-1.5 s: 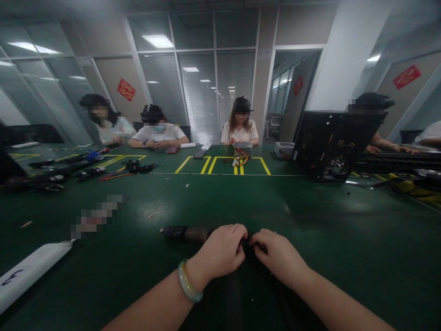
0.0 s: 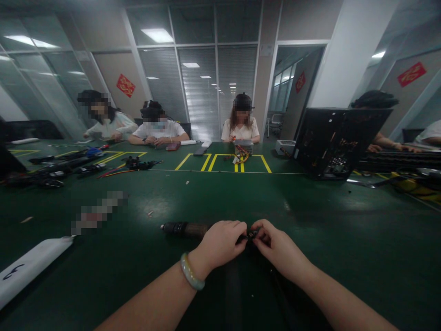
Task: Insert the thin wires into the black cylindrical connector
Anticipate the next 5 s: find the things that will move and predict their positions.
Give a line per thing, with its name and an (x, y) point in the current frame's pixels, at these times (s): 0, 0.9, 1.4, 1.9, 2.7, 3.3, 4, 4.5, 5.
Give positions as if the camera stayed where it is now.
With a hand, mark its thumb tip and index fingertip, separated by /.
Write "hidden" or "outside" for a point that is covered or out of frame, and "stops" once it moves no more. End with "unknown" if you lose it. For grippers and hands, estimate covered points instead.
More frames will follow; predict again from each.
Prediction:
right hand: (257, 241)/(251, 234) (254, 237)/(253, 239) (256, 239)/(254, 242) (253, 243)/(251, 246) (252, 240)/(251, 244) stops

